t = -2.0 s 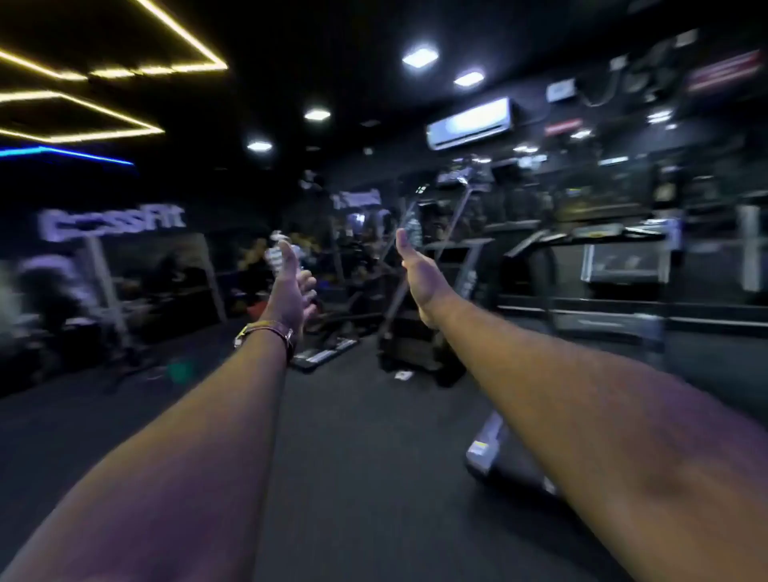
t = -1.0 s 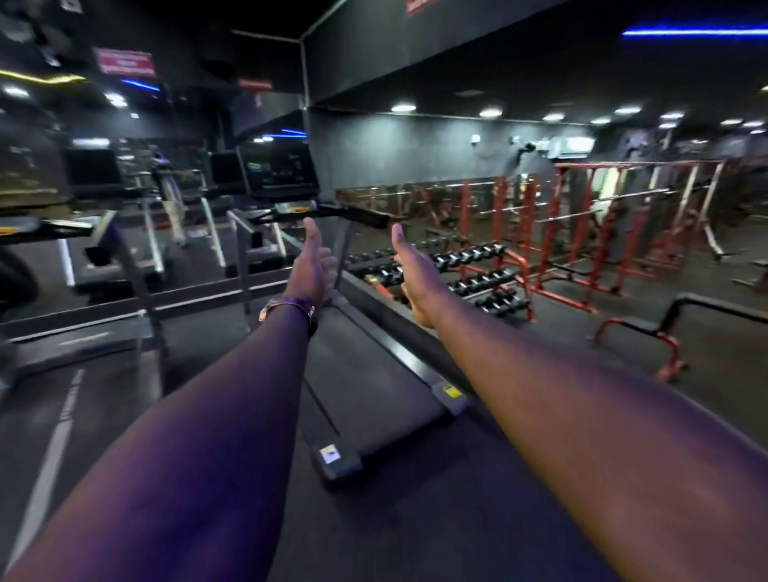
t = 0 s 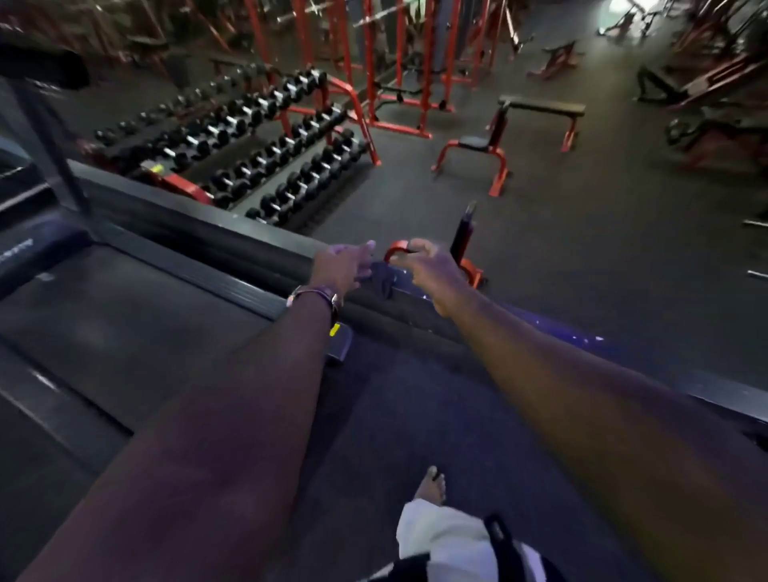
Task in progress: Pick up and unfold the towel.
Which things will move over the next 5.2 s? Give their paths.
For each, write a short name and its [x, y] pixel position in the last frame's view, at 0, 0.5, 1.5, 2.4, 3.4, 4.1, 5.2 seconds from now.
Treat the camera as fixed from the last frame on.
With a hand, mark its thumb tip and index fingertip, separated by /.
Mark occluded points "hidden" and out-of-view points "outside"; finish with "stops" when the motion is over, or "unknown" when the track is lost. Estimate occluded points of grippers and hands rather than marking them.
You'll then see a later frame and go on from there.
green and dark grey towel: [383, 278] [383, 278] [368, 265] [365, 153] [375, 123] [375, 140] [251, 174]
left hand: [373, 245]/[368, 254] [384, 240]/[384, 244] [381, 258]/[378, 262] [372, 136]/[382, 136] [364, 114]/[375, 101] [336, 126]/[336, 120] [240, 142]/[247, 153]
right hand: [391, 261]/[405, 251] [397, 239]/[408, 237] [382, 264]/[390, 265] [374, 147]/[366, 145] [391, 102]/[390, 106] [403, 111]/[397, 105] [274, 175]/[269, 169]

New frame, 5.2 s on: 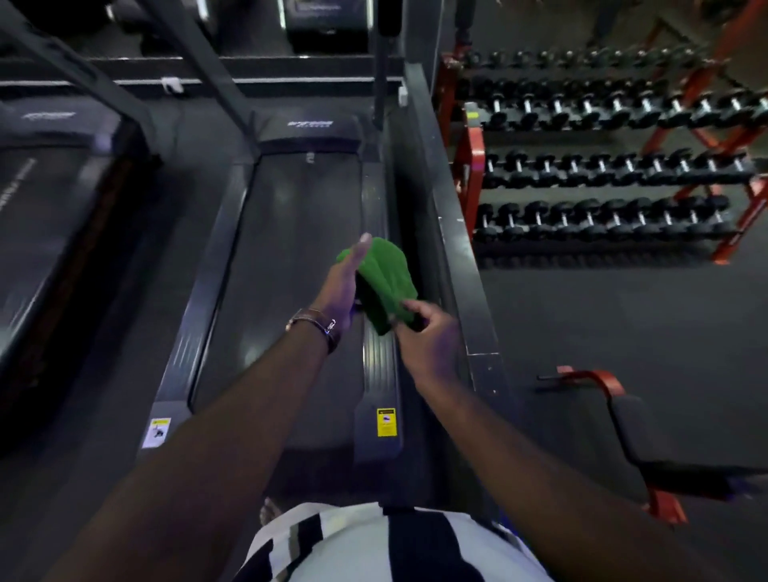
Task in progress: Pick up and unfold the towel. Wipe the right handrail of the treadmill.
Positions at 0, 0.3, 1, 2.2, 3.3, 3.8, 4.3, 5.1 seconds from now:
green and dark grey towel: [384, 282] [300, 255] [217, 152] outside outside outside outside [411, 0]
left hand: [382, 253]/[390, 265] [272, 272]/[284, 239] [216, 140]/[215, 134] outside outside outside outside outside
right hand: [386, 321]/[396, 305] [295, 266]/[336, 220] [216, 155]/[225, 133] outside outside outside outside outside/[413, 15]

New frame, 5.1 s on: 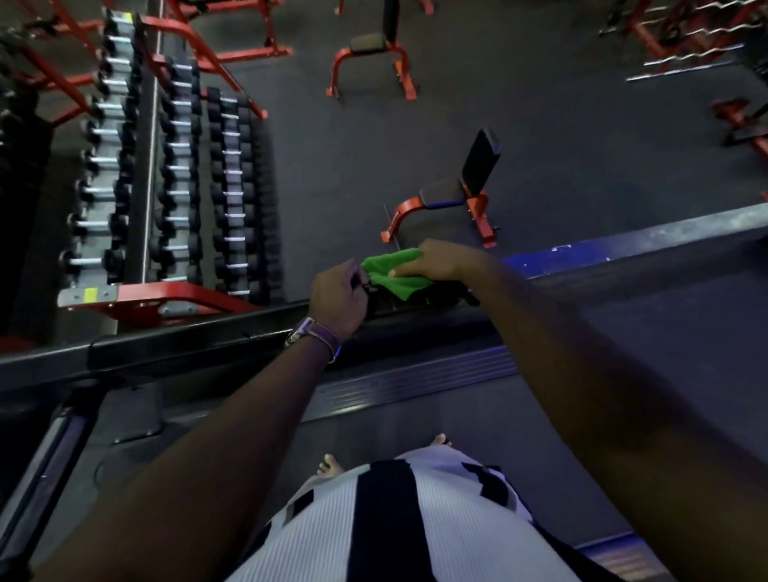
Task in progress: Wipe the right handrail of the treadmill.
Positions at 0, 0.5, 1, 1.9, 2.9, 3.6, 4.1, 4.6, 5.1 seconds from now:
green and dark grey towel: [402, 275] [406, 274] [434, 297] [457, 301] [430, 312] [408, 340] [431, 332] [390, 352] [394, 372]
left hand: [355, 289]/[365, 286] [357, 289]/[362, 284] [356, 288]/[363, 285] [358, 288]/[370, 287] [357, 285]/[373, 284] [356, 289]/[374, 288] [356, 288]/[374, 287] [358, 289]/[375, 285] [350, 274]/[362, 267]
right hand: [392, 274]/[411, 276] [406, 279]/[416, 277] [427, 276]/[421, 290] [449, 301]/[456, 311] [403, 307]/[427, 325] [405, 315]/[393, 310] [444, 313]/[424, 303] [419, 323]/[394, 312] [400, 351]/[393, 345]

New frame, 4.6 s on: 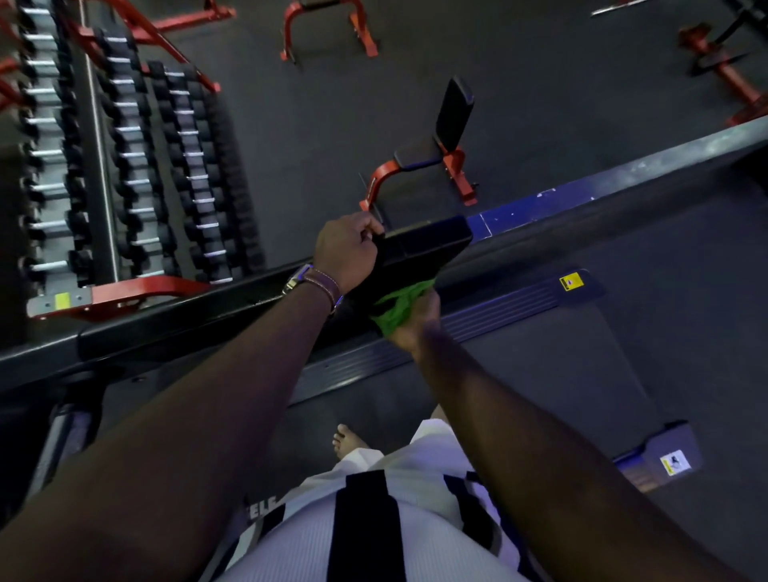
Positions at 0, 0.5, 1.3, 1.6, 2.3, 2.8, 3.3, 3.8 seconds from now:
green and dark grey towel: [402, 306] [412, 322] [347, 272] [342, 262] [315, 263] [323, 244] [312, 256] [301, 263]
left hand: [363, 241]/[380, 235] [354, 224]/[366, 214] [278, 268]/[281, 262] [278, 262]/[277, 263] [247, 273]/[245, 285] [239, 272]/[243, 281] [238, 272]/[246, 288] [236, 279]/[233, 292]
right hand: [428, 271]/[400, 265] [417, 299]/[407, 295] [322, 261]/[327, 244] [305, 244]/[318, 248] [301, 268]/[283, 268] [296, 243]/[265, 241] [318, 273]/[298, 284] [354, 284]/[306, 281]

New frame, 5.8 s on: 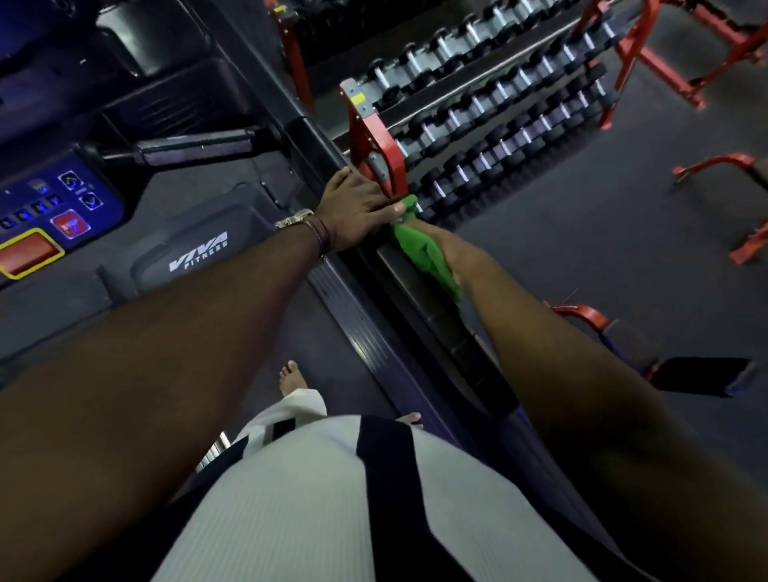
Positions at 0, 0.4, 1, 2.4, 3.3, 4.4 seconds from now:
green and dark grey towel: hidden hidden [425, 257] [373, 186] [355, 225] [337, 187]

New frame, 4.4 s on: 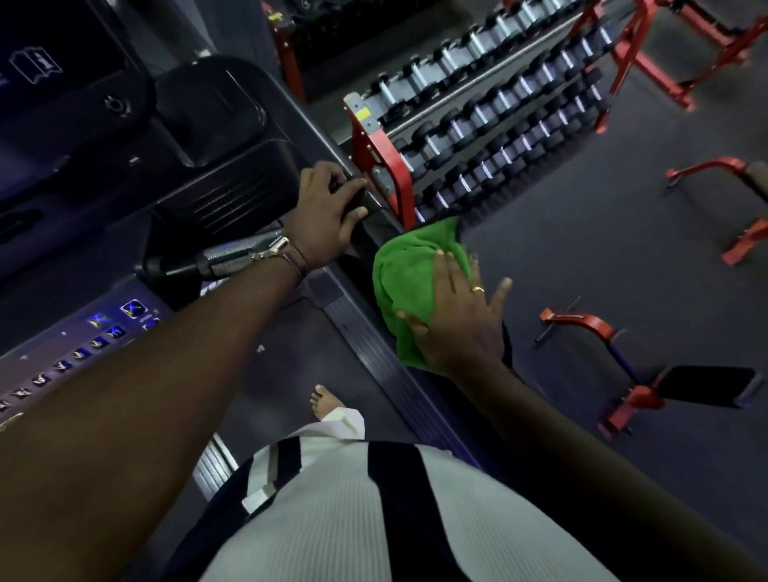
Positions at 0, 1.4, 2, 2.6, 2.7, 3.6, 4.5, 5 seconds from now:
green and dark grey towel: [422, 288] [396, 232] [385, 210] [338, 188] [332, 191] [319, 173] [289, 106] [313, 134]
left hand: [362, 207]/[358, 183] [312, 249]/[315, 229] [319, 242]/[310, 222] [317, 249]/[308, 226] [319, 250]/[309, 231] [316, 249]/[307, 243] [292, 177]/[287, 170] [320, 191]/[300, 166]
right hand: [397, 299]/[433, 244] [355, 258]/[355, 254] [353, 218]/[371, 190] [320, 188]/[343, 149] [326, 206]/[330, 167] [300, 180]/[306, 120] [273, 70]/[291, 96] [287, 122]/[295, 124]

